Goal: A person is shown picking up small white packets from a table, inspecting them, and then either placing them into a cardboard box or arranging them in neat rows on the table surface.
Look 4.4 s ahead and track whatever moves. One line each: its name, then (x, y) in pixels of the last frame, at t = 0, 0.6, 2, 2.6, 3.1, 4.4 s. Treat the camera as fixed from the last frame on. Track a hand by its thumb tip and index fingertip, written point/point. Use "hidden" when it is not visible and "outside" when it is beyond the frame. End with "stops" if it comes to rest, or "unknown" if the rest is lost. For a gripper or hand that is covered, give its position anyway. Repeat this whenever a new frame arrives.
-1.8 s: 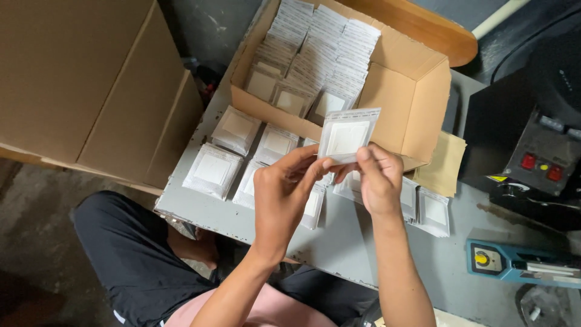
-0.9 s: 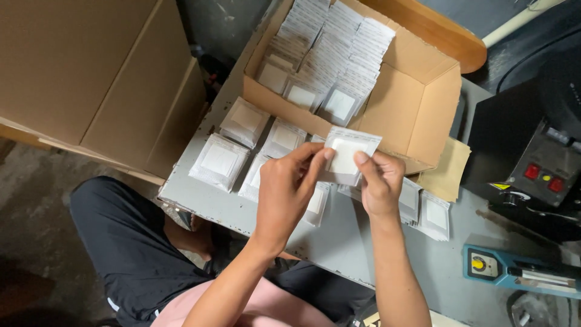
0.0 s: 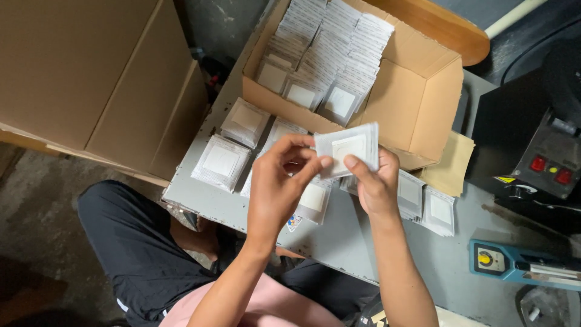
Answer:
small white packets in clear sleeves: (348, 152) (343, 158) (317, 165) (323, 157) (328, 150) (317, 164)
left hand: (333, 160)/(319, 145) (338, 160)/(321, 135) (309, 153)/(292, 128) (326, 166)/(302, 120) (333, 173)/(301, 123) (303, 195)/(288, 165)
right hand: (341, 157)/(348, 155) (360, 150)/(344, 148) (336, 170)/(342, 125) (338, 172)/(341, 129) (339, 161)/(337, 161) (321, 173)/(329, 149)

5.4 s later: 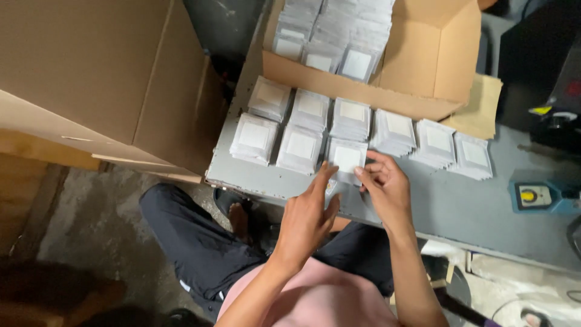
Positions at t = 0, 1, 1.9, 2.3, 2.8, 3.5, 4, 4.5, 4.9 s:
small white packets in clear sleeves: (357, 65) (357, 65) (357, 65) (357, 65) (357, 65) (357, 65) (361, 67) (370, 65) (399, 44)
left hand: (334, 196)/(336, 167) (347, 194)/(340, 169) (346, 202)/(326, 163) (347, 204)/(331, 167) (348, 207)/(329, 167) (351, 138)/(359, 113) (339, 44)/(344, 35) (338, 46)/(339, 39) (399, 11)/(392, 12)
right hand: (356, 168)/(366, 154) (362, 169)/(366, 158) (347, 185)/(362, 160) (352, 181)/(365, 158) (350, 186)/(370, 153) (419, 110)/(418, 97) (370, 63)/(386, 74) (389, 60)/(393, 56) (427, 32)/(436, 31)

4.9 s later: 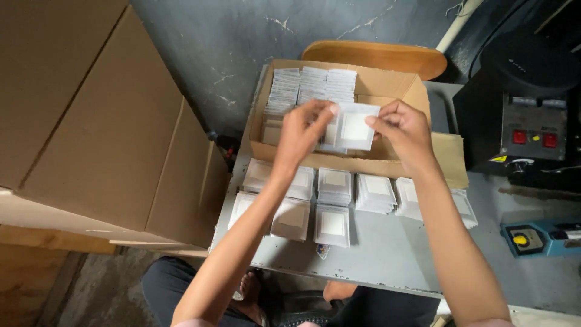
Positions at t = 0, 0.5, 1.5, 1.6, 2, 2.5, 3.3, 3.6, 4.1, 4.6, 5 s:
small white packets in clear sleeves: (353, 126) (346, 175) (344, 170) (342, 173) (339, 182) (329, 177) (309, 178) (329, 187) (339, 174) (340, 182) (346, 173)
left hand: (339, 111)/(337, 110) (343, 153)/(345, 158) (328, 179)/(329, 179) (341, 184)/(322, 169) (344, 189)/(334, 187) (333, 182)/(324, 186) (302, 186)/(301, 192) (329, 185)/(322, 187) (334, 186)/(325, 177) (321, 182)/(326, 182) (331, 188)/(323, 179)
right hand: (367, 119)/(376, 116) (360, 157)/(359, 163) (348, 180)/(345, 174) (337, 184)/(342, 181) (351, 170)/(357, 184) (347, 174)/(347, 183) (339, 182)/(336, 190) (339, 190)/(344, 191) (345, 175)/(348, 175) (342, 181)/(345, 177) (358, 174)/(350, 166)

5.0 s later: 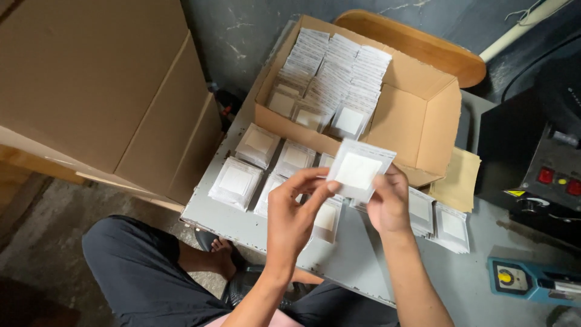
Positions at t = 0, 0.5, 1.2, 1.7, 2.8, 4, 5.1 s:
small white packets in clear sleeves: (360, 170) (364, 171) (344, 178) (341, 170) (322, 171) (336, 198) (345, 178)
left hand: (342, 185)/(334, 171) (344, 184)/(345, 183) (343, 193)/(325, 173) (339, 188)/(326, 172) (317, 180)/(311, 174) (320, 183)/(322, 185) (335, 198)/(327, 186)
right hand: (372, 174)/(365, 162) (368, 184)/(379, 170) (360, 172)/(363, 172) (345, 177)/(351, 181) (323, 195)/(321, 199) (351, 172)/(340, 179) (356, 172)/(360, 166)

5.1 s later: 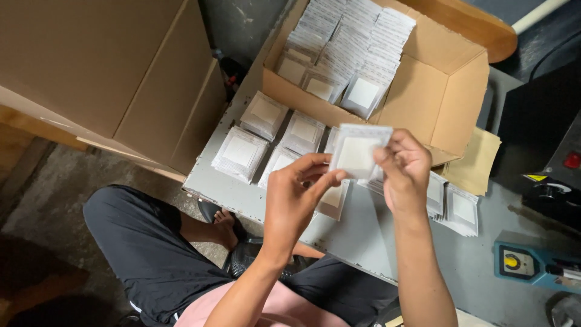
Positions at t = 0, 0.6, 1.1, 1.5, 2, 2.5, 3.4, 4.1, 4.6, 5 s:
small white packets in clear sleeves: (360, 153) (359, 147) (355, 155) (371, 141) (363, 141) (361, 140) (330, 196) stops
left hand: (348, 174)/(340, 160) (343, 168)/(336, 167) (334, 165)/(325, 154) (340, 174)/(326, 159) (312, 175)/(311, 173) (297, 191)/(296, 178) (319, 230)/(310, 199) (319, 229)/(306, 197) stops
right hand: (371, 147)/(375, 141) (356, 156)/(372, 141) (355, 160)/(367, 148) (374, 144)/(382, 132) (369, 151)/(378, 145) (374, 147)/(392, 126) (343, 199)/(353, 192) (347, 208)/(351, 203) (343, 210)/(354, 197) (340, 224)/(346, 209)

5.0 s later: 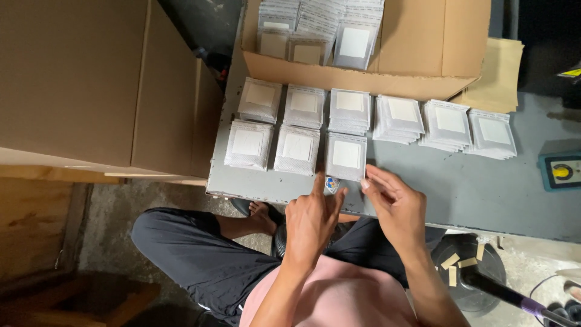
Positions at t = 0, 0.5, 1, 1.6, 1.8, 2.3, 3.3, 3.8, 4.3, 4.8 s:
left hand: (341, 192)/(320, 170) (341, 191)/(319, 168) (348, 208)/(333, 187) (341, 196)/(319, 169) (341, 194)/(321, 173) (342, 193)/(320, 173) (340, 195)/(319, 172) (339, 197)/(318, 173) (336, 196)/(316, 175) (332, 193)/(317, 174)
right hand: (362, 182)/(365, 166) (361, 183)/(364, 167) (391, 167)/(392, 159) (365, 177)/(366, 168) (364, 175)/(366, 160) (353, 184)/(361, 161) (346, 179)/(341, 169) (334, 179)/(339, 170) (329, 176)/(335, 169) (341, 181)/(349, 164)

